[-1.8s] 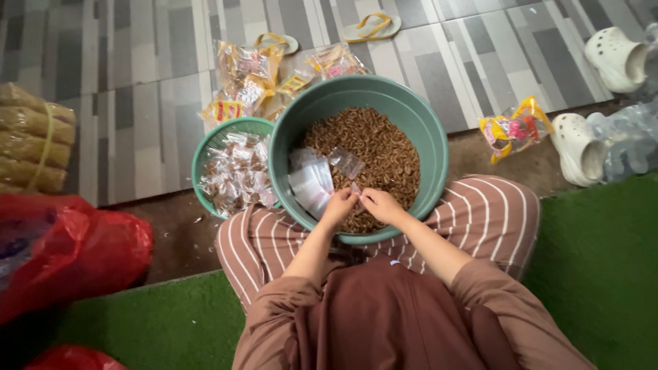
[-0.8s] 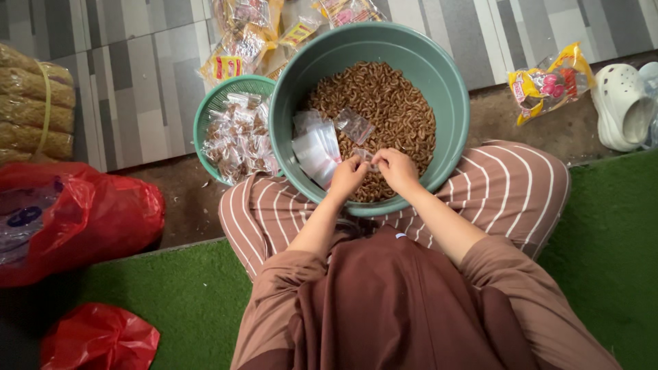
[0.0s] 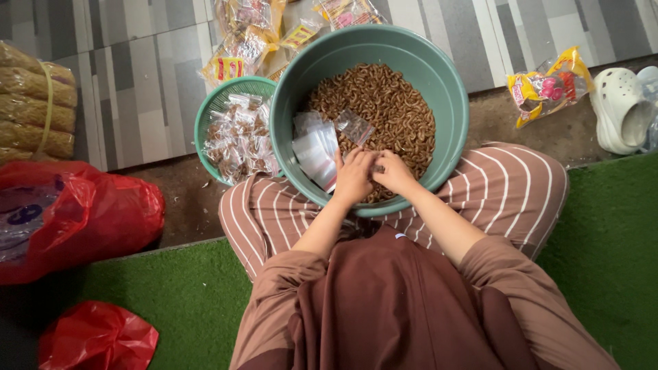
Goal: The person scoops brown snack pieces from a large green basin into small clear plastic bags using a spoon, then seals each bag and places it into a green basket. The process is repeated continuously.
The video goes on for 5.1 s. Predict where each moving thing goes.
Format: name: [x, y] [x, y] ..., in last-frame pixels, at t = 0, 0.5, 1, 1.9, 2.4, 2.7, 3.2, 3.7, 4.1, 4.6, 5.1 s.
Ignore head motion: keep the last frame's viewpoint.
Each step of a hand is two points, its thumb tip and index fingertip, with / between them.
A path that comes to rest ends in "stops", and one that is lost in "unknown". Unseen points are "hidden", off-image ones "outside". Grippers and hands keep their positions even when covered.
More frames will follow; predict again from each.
small clear plastic bag: [375, 164] [358, 158] [351, 155] [346, 154] [340, 152] [356, 159] [359, 160] [341, 151] [347, 154] [366, 159] [371, 150]
metal spoon: hidden [399, 152] [397, 140] [396, 150] [401, 136] [406, 133] [387, 143] [403, 132] [398, 145] hidden hidden
left hand: [371, 176]/[377, 153] [369, 166]/[360, 153] [364, 160]/[352, 148] [357, 156]/[346, 145] [351, 153]/[337, 140] [366, 168]/[352, 146] [370, 171]/[357, 146] [355, 155]/[342, 136] [363, 161]/[343, 135] [372, 172]/[362, 138] [364, 164]/[371, 158]
right hand: [373, 171]/[374, 164] [395, 158]/[396, 144] [406, 132]/[404, 132] [406, 137]/[399, 144] [424, 122]/[413, 128] [434, 117]/[423, 124] [404, 130]/[398, 136] [420, 120]/[416, 123] [398, 143]/[396, 144] [367, 169]/[368, 158] [380, 146]/[380, 142]

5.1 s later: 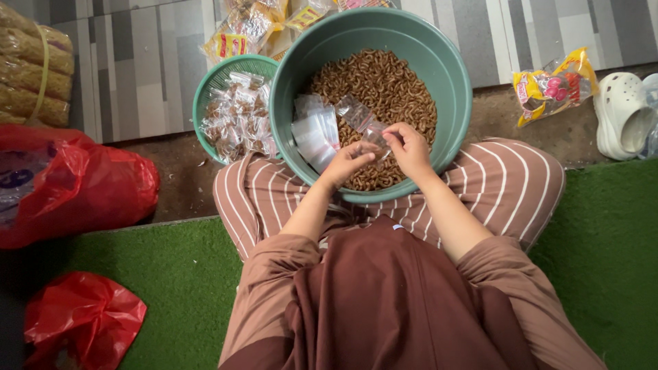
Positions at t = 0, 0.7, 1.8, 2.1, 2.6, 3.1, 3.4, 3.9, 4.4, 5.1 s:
small clear plastic bag: [376, 140] [373, 139] [382, 151] [383, 152] [372, 147] [366, 150] [366, 152] [359, 147] [348, 136] [255, 102]
left hand: [368, 153]/[376, 148] [362, 146]/[370, 151] [372, 154]/[377, 162] [373, 156]/[376, 164] [360, 143]/[365, 141] [362, 144]/[363, 144] [368, 151]/[368, 151] [353, 137]/[355, 138] [330, 131]/[334, 133] [239, 104]/[244, 102]
right hand: [386, 136]/[386, 133] [373, 153]/[369, 145] [380, 144]/[375, 143] [383, 140]/[377, 144] [382, 143]/[382, 136] [373, 149]/[373, 138] [370, 154]/[376, 152] [370, 151]/[375, 151] [380, 138]/[385, 142] [378, 146]/[378, 143]

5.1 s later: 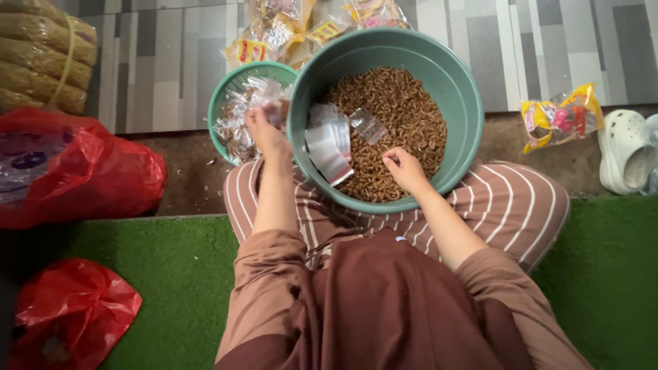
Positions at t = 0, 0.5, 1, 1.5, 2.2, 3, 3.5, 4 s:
small clear plastic bag: [367, 125] [367, 125] [367, 125] [385, 149] [380, 154] [368, 147] [387, 159] [363, 150]
left hand: [257, 107]/[262, 106] [347, 117]/[331, 101] [375, 160]/[377, 143] [373, 152]/[378, 141] [382, 161]/[376, 161] [378, 158]/[373, 161] [379, 170]/[390, 148] [375, 154]/[368, 144]
right hand: [385, 160]/[385, 157] [385, 164]/[387, 157] [383, 169]/[385, 163] [389, 161]/[391, 146] [382, 166]/[385, 164] [386, 160]/[379, 152] [385, 166]/[383, 153] [411, 162]/[414, 145]

